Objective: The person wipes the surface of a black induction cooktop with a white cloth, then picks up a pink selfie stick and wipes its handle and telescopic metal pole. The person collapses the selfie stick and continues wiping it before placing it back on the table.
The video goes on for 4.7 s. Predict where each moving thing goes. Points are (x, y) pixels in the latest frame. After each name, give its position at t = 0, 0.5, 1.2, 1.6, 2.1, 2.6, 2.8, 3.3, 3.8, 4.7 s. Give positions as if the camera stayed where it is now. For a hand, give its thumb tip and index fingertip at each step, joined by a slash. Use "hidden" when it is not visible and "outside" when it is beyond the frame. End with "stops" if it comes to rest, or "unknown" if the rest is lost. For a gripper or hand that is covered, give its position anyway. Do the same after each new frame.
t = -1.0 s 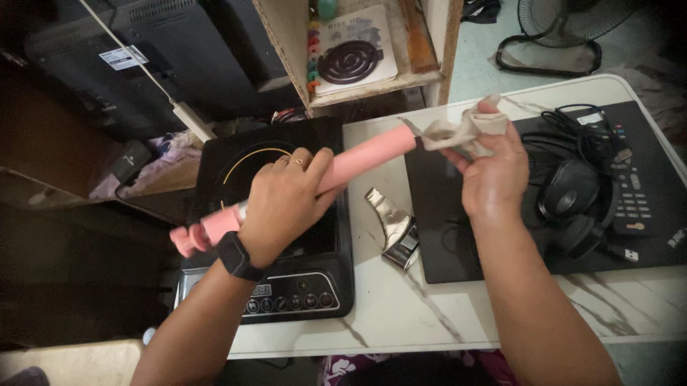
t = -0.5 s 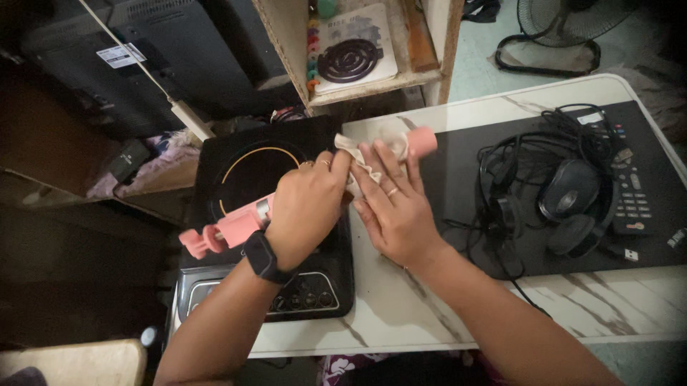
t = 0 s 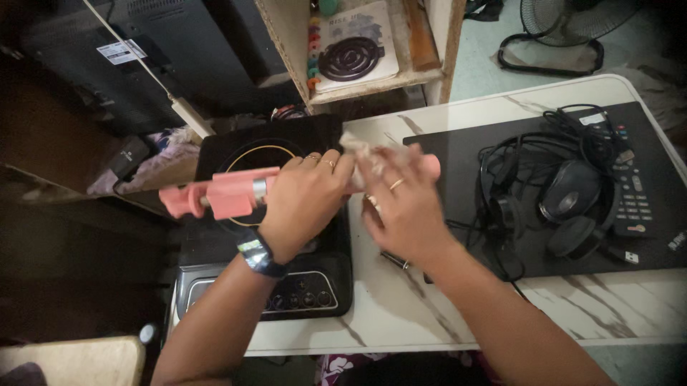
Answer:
pink selfie stick: (301, 184) (353, 108) (412, 120) (385, 116) (382, 116) (376, 113) (379, 114) (386, 119) (391, 107) (402, 108)
white cloth: (370, 159) (358, 210) (456, 121) (356, 152) (402, 65) (332, 213) (371, 108) (361, 122) (347, 181) (342, 212)
left hand: (348, 187)/(342, 171) (358, 165)/(361, 140) (373, 157)/(393, 154) (357, 145)/(387, 146) (352, 137)/(386, 164) (348, 137)/(387, 140) (354, 136)/(395, 158) (358, 141)/(392, 162) (362, 144)/(396, 149) (370, 153)/(394, 131)
right hand: (369, 202)/(363, 157) (376, 191)/(367, 187) (460, 133)/(461, 106) (362, 200)/(347, 172) (416, 101)/(389, 81) (361, 240)/(338, 231) (394, 133)/(366, 122) (388, 156)/(354, 136) (368, 208)/(351, 192) (369, 235)/(344, 222)

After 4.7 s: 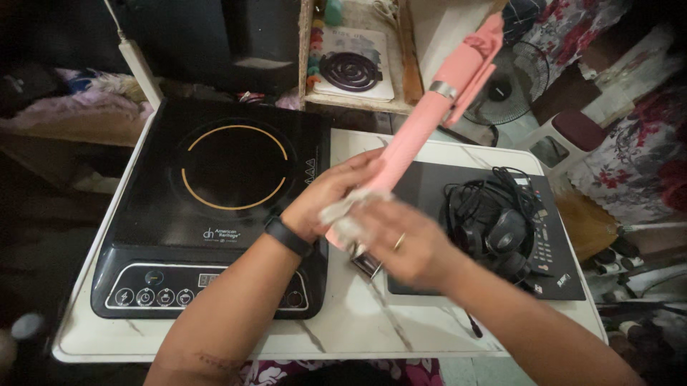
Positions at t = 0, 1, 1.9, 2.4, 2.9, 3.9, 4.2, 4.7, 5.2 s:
pink selfie stick: (413, 133) (414, 128) (406, 140) (422, 131) (409, 137) (398, 135) (401, 138) (401, 133) (407, 138)
white cloth: (349, 214) (343, 219) (389, 167) (389, 159) (404, 148) (370, 177) (417, 126) (340, 232) (444, 93)
left hand: (377, 164)/(394, 150) (368, 157)/(393, 145) (371, 155)/(391, 144) (368, 155)/(395, 148) (376, 163)/(389, 146) (359, 150)/(382, 139) (369, 156)/(384, 144) (365, 151)/(383, 140) (380, 162)/(387, 146)
right hand: (370, 243)/(352, 226) (366, 256)/(351, 234) (394, 202)/(385, 183) (400, 184)/(392, 169) (406, 183)/(392, 161) (374, 215)/(360, 194) (422, 148)/(415, 122) (360, 254)/(353, 240) (445, 116)/(434, 102)

